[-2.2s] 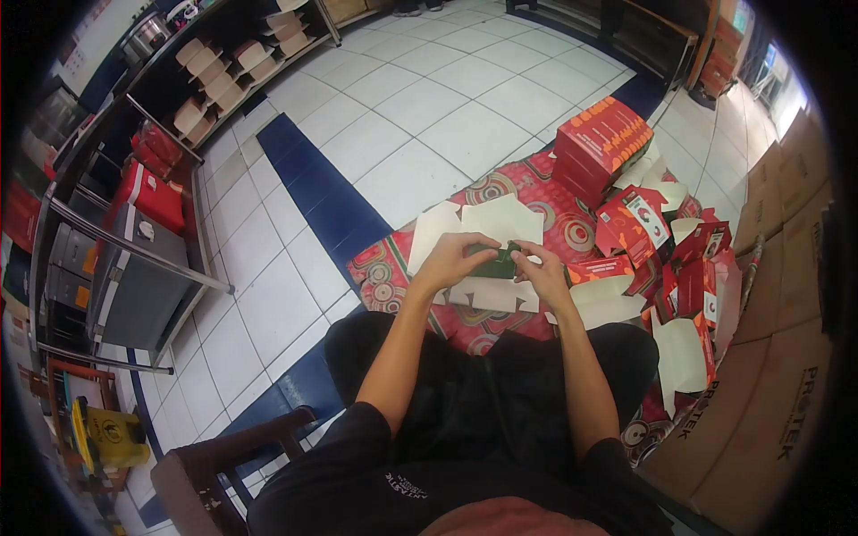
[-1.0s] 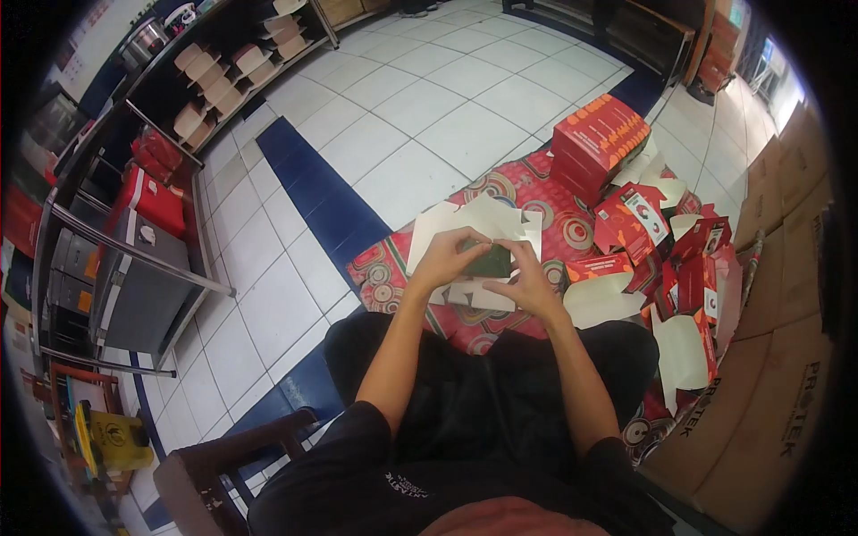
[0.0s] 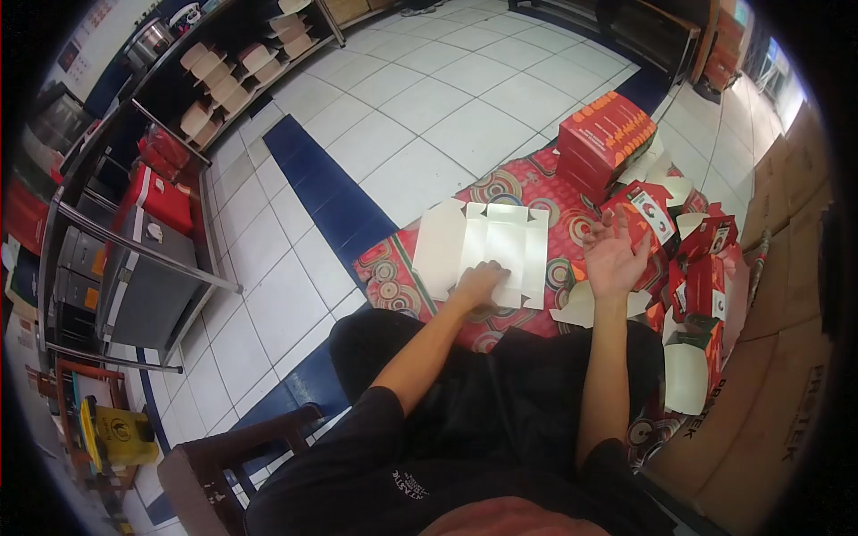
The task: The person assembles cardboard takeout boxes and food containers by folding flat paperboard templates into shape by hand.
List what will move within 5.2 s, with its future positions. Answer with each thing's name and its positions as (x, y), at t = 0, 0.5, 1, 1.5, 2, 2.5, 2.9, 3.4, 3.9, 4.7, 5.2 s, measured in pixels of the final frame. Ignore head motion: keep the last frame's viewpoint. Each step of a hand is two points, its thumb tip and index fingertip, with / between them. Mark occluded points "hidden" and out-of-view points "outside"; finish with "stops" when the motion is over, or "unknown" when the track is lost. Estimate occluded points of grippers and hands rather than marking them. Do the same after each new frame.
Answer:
red and green paperboard takeout box: (488, 252) (487, 253) (489, 245) (484, 234) (480, 238) (469, 253) (456, 226) (449, 234) (467, 232) (473, 239) (469, 244)
left hand: (493, 312)/(509, 272) (497, 285)/(493, 281) (499, 266)/(494, 267) (488, 242)/(488, 240) (489, 254)/(494, 249) (500, 240)/(502, 229) (511, 245)/(506, 226) (504, 235)/(500, 230) (527, 257)/(524, 231) (517, 252)/(509, 223) (508, 231)/(498, 222)
right hand: (649, 231)/(618, 205) (603, 218)/(580, 210) (532, 252)/(544, 235) (535, 246)/(536, 234) (518, 257)/(521, 248) (516, 249)/(535, 224) (526, 241)/(529, 234) (506, 262)/(507, 249) (517, 253)/(531, 225) (535, 241)/(535, 218) (525, 242)/(535, 235)

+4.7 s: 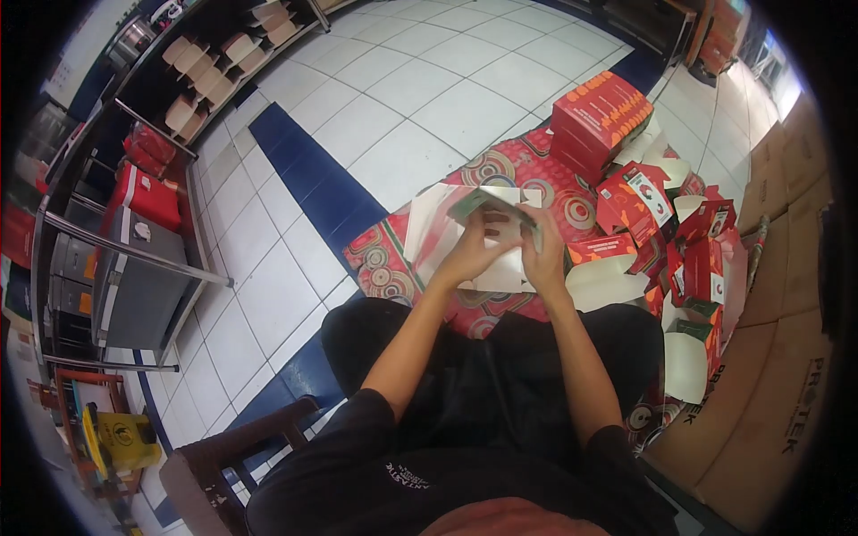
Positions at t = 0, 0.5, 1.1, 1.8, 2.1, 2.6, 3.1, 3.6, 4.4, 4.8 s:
red and green paperboard takeout box: (466, 225) (463, 230) (448, 222) (459, 221) (486, 214) (498, 223) (501, 225) (505, 225) (493, 230) (489, 227)
left hand: (512, 236)/(504, 206) (503, 215)/(492, 205) (490, 215)/(479, 192) (506, 229)/(504, 214) (498, 230)/(500, 206) (500, 247)/(505, 226) (493, 234)/(486, 230) (493, 235)/(492, 232) (489, 228)/(490, 227) (488, 219)/(488, 220)
right hand: (532, 224)/(531, 200) (520, 225)/(531, 218) (514, 237)/(507, 221) (513, 233)/(514, 221) (516, 225)/(516, 207) (532, 223)/(524, 214) (527, 227)/(524, 215) (517, 230)/(522, 222) (506, 239)/(502, 228) (495, 251)/(498, 217)

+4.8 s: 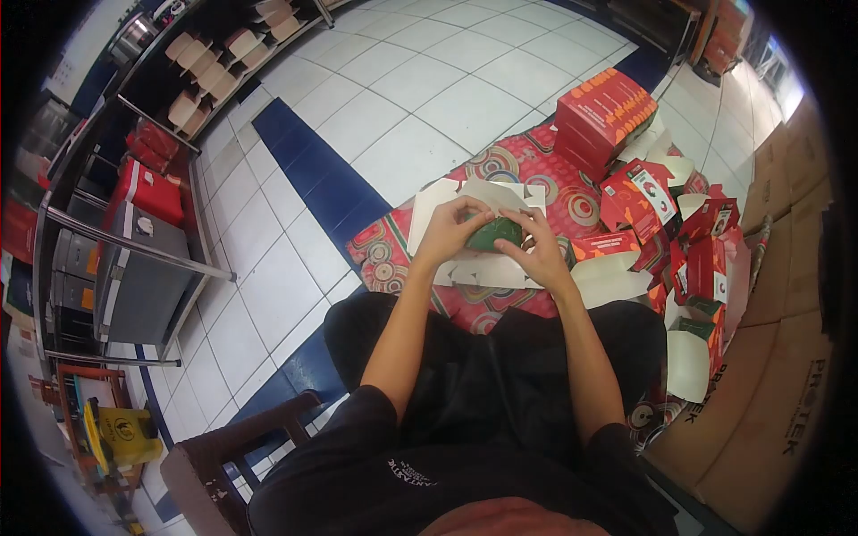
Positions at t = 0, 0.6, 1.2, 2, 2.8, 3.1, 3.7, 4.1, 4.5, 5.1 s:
red and green paperboard takeout box: (493, 221) (545, 194) (685, 366) stops
red and green paperboard takeout box: (485, 268) (485, 268) (488, 233) (485, 233) (488, 215) (478, 212) (477, 210) (473, 209) (469, 212) (477, 217)
left hand: (492, 214)/(492, 215) (442, 192)/(437, 184) (491, 288)/(502, 247) (486, 287)/(494, 250) (489, 232)/(486, 230) (474, 214)/(470, 212) (489, 230)/(486, 224) (487, 230)/(492, 220) (485, 229)/(495, 218) (487, 236)/(494, 229)
right hand: (498, 246)/(502, 212) (594, 194)/(603, 180) (632, 206)/(605, 190) (609, 198)/(584, 191) (525, 238)/(538, 224) (525, 236)/(537, 227) (526, 218)/(532, 206) (520, 239)/(513, 230) (521, 227)/(526, 215) (510, 243)/(512, 234)

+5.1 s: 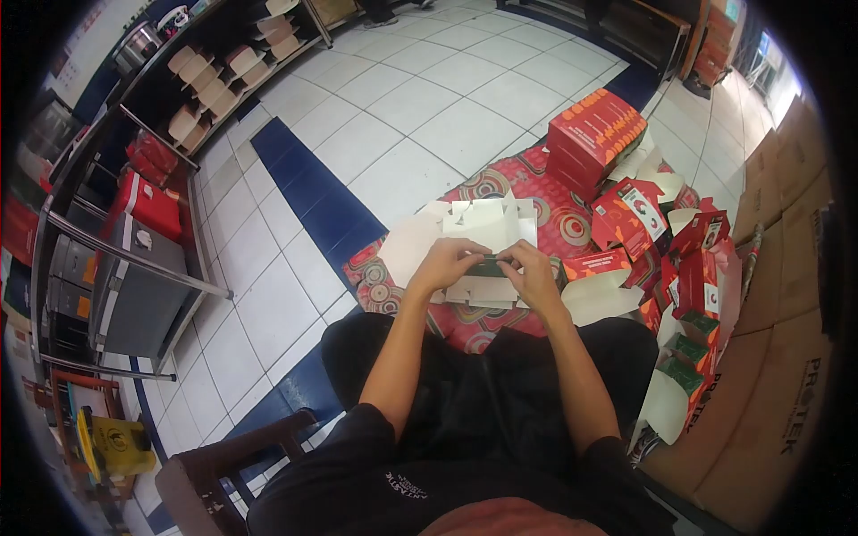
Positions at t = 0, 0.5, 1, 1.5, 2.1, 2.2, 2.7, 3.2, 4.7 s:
red and green paperboard takeout box: (469, 241) (444, 253) (456, 224) (433, 250) (443, 242) (441, 243) (447, 242) (447, 245) (453, 239)
left hand: (480, 258)/(486, 251) (489, 264)/(496, 252) (497, 239)/(494, 221) (490, 230)/(485, 222) (499, 237)/(493, 226) (500, 239)/(494, 225) (507, 245)/(501, 215) (505, 241)/(494, 215) (489, 233)/(473, 211)
right hand: (503, 264)/(504, 256) (498, 260)/(504, 243) (498, 251)/(502, 240) (496, 259)/(496, 244) (502, 256)/(505, 243) (504, 256)/(506, 243) (508, 256)/(511, 245) (501, 258)/(505, 244) (508, 245)/(511, 230)

